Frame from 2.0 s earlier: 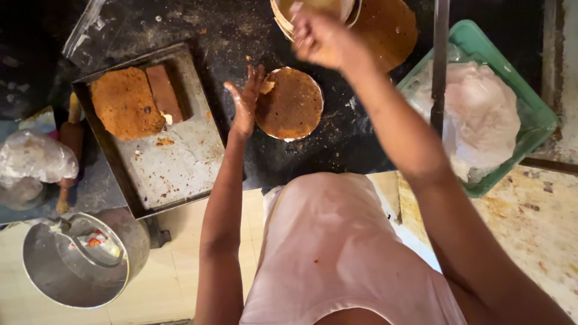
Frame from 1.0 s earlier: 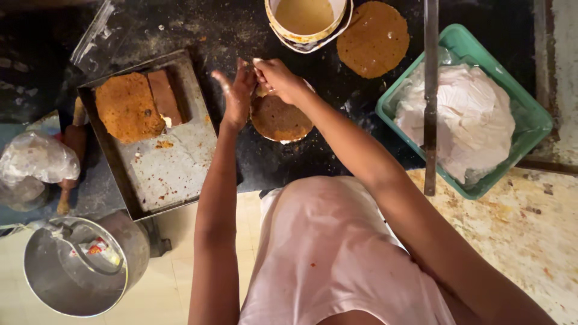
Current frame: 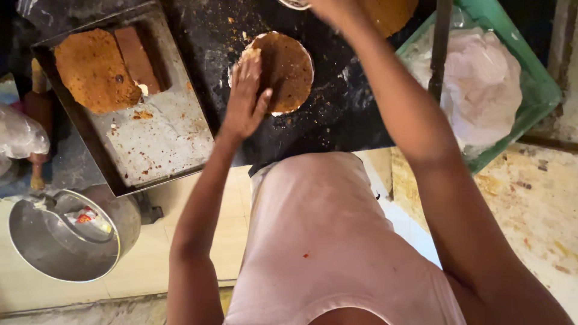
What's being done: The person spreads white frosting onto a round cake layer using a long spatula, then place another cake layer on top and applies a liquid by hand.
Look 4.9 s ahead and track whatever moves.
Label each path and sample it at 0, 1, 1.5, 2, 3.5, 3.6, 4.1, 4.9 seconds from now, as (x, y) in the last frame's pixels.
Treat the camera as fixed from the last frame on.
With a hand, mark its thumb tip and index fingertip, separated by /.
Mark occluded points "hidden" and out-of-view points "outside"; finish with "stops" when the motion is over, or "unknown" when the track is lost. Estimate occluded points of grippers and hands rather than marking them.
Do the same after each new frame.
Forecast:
left hand: (265, 91)/(252, 59) (229, 127)/(238, 99) (230, 125)/(235, 99) (241, 128)/(240, 99) (315, 131)/(299, 97) (315, 127)/(294, 95) (317, 130)/(302, 100) (270, 110)/(259, 85)
right hand: (288, 26)/(287, 22) (245, 90)/(248, 97) unknown

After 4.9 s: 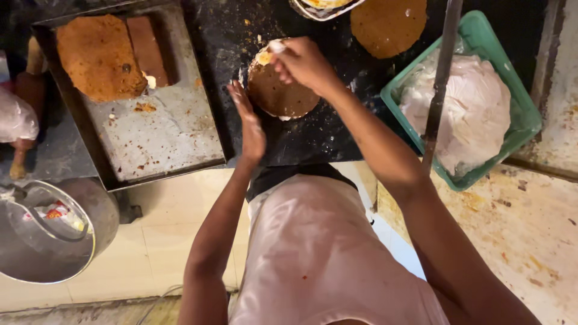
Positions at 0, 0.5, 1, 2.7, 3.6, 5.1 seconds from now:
long metal spatula with wooden handle: (441, 81) (441, 81) (441, 81) (441, 81) (441, 81) (452, 110)
left hand: (265, 112)/(256, 85) (213, 102)/(220, 73) (216, 110)/(224, 82) (260, 53)/(263, 12) (265, 53)/(270, 19) (385, 146)/(392, 136)
right hand: (276, 53)/(273, 62) (281, 24)/(271, 20) unknown

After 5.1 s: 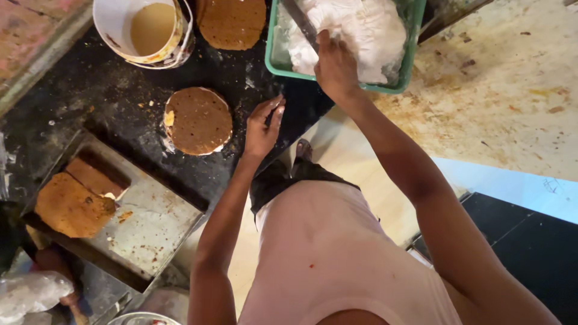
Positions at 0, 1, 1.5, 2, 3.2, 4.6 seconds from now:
long metal spatula with wooden handle: (309, 34) (420, 118) (414, 94) (396, 78) (252, 138) (225, 151)
clear plastic piping bag: (296, 38) hidden hidden hidden hidden (161, 91)
right hand: (322, 63)/(323, 40) (432, 137)/(425, 114) (427, 112)/(417, 89) (408, 87)/(392, 65) (277, 151)/(253, 141) (252, 170)/(230, 156)

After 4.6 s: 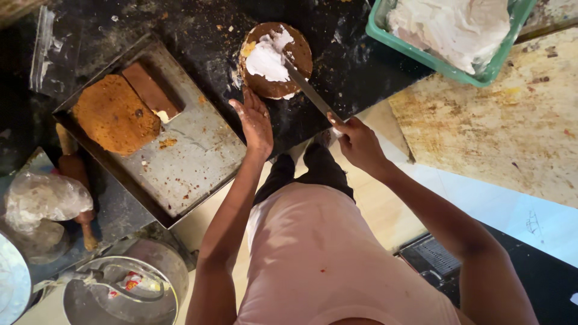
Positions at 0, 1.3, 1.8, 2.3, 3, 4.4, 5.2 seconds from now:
long metal spatula with wooden handle: (323, 108) (350, 70) (336, 73) (348, 71) (335, 110) (367, 57) (537, 108)
left hand: (230, 103)/(246, 88) (235, 115)/(247, 94) (233, 116)/(241, 94) (234, 116)/(241, 93) (232, 119)/(238, 95) (250, 105)/(261, 86) (388, 44)/(376, 35)
right hand: (341, 136)/(328, 114) (369, 86)/(346, 75) (356, 89)/(347, 79) (377, 87)/(354, 76) (364, 127)/(349, 117) (406, 92)/(386, 70) (545, 128)/(543, 91)

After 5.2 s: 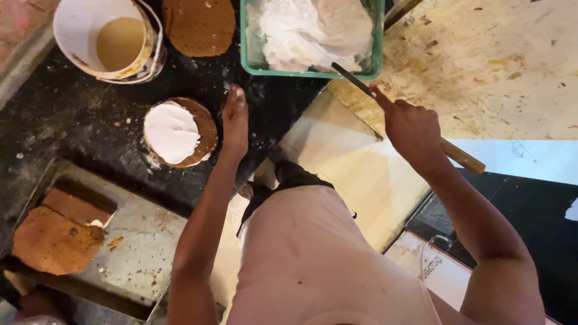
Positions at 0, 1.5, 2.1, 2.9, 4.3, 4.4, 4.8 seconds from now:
long metal spatula with wooden handle: (379, 99) (249, 159) (234, 173) (218, 195) (349, 170) (346, 171) (339, 169)
left hand: (240, 94)/(236, 84) (145, 213)/(136, 199) (123, 223)/(111, 200) (119, 221)/(110, 202) (157, 189)/(145, 162) (163, 188)/(150, 162) unknown
right hand: (395, 113)/(375, 86) (267, 171)/(250, 161) (249, 191)/(232, 177) (238, 210)/(222, 198) (355, 183)/(349, 158) (351, 182)/(345, 156) (345, 181)/(342, 159)

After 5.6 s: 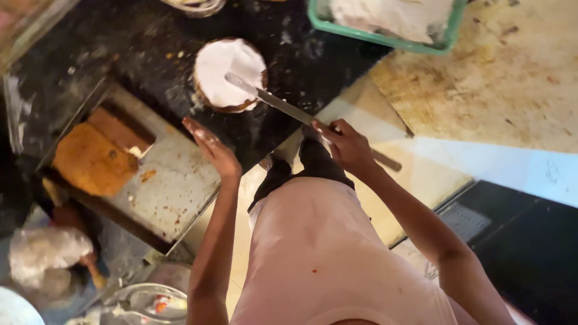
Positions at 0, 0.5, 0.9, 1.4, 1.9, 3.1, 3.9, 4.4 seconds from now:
long metal spatula with wooden handle: (313, 122) (305, 92) (298, 92) (296, 82) (284, 88) (301, 128) (268, 108) (282, 106)
left hand: (204, 137)/(186, 121) (198, 146)/(178, 131) (196, 146)/(177, 132) (200, 144)/(183, 129) (205, 144)/(187, 129) (209, 144)/(190, 128) (206, 143)/(188, 126) (204, 145)/(184, 127)
right hand: (331, 139)/(315, 119) (316, 110)/(299, 93) (305, 102)/(285, 91) (303, 92)/(303, 82) (299, 106)/(287, 91) (316, 146)/(304, 128) (287, 128)/(270, 109) (294, 118)/(281, 107)

